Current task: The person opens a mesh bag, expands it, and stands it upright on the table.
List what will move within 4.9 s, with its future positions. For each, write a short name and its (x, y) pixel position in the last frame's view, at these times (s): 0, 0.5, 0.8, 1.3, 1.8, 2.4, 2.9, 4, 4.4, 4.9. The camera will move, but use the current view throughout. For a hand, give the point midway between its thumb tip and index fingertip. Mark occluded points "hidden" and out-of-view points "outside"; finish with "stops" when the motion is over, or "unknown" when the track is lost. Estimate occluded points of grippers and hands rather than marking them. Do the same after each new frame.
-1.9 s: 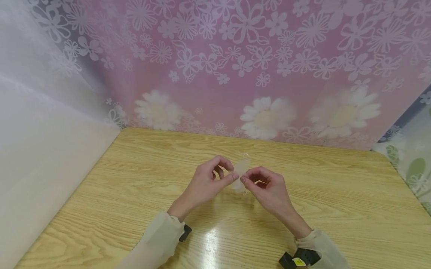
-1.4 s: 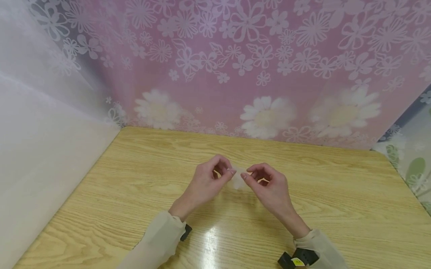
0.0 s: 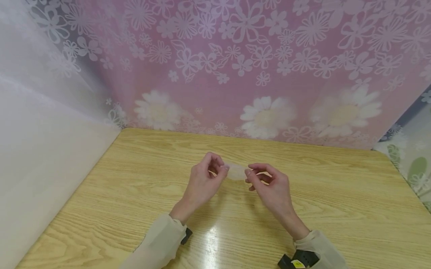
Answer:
white mesh drawstring bag: (236, 173) (238, 173) (238, 171) (239, 164) (236, 168) (236, 169) (237, 172) (234, 166) (236, 165) (236, 162)

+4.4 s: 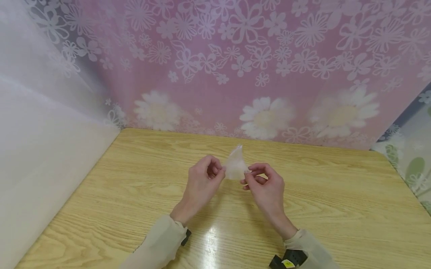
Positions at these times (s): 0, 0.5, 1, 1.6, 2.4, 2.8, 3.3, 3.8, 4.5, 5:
white mesh drawstring bag: (235, 165) (235, 162) (234, 163) (234, 162) (234, 163) (234, 158) (236, 154) stops
left hand: (228, 170) (233, 167) (227, 167) (227, 168) (229, 163) (231, 164) (229, 161) (229, 160) (233, 164) (232, 162)
right hand: (251, 171) (246, 172) (246, 174) (247, 166) (247, 170) (248, 166) (251, 168) (256, 164) (253, 167) (251, 168)

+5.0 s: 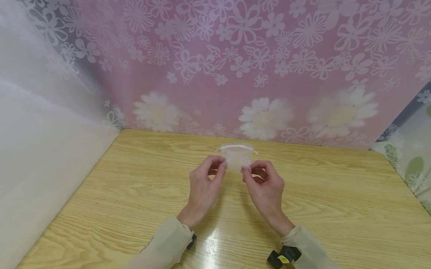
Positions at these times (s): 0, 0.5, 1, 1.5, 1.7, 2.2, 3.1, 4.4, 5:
white mesh drawstring bag: (236, 157) (235, 158) (233, 158) (233, 161) (234, 162) (234, 168) (233, 165) (233, 166) (237, 169)
left hand: (231, 163) (231, 164) (228, 162) (230, 162) (231, 164) (231, 168) (229, 169) (229, 170) (232, 174)

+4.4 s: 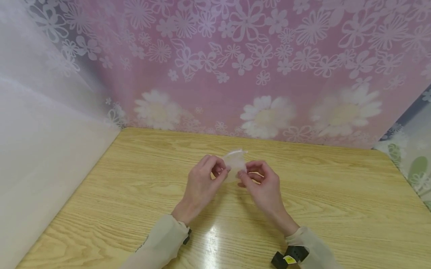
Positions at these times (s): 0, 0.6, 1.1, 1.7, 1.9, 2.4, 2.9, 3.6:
white mesh drawstring bag: (234, 164) (238, 168) (238, 169) (240, 167) (241, 166) (242, 164) (243, 169) (242, 181)
left hand: (231, 169) (234, 173) (235, 173) (236, 172) (237, 170) (231, 165) (235, 170) (234, 182)
right hand: (246, 170) (252, 166) (252, 168) (255, 167) (258, 165) (262, 166) (262, 173) (260, 184)

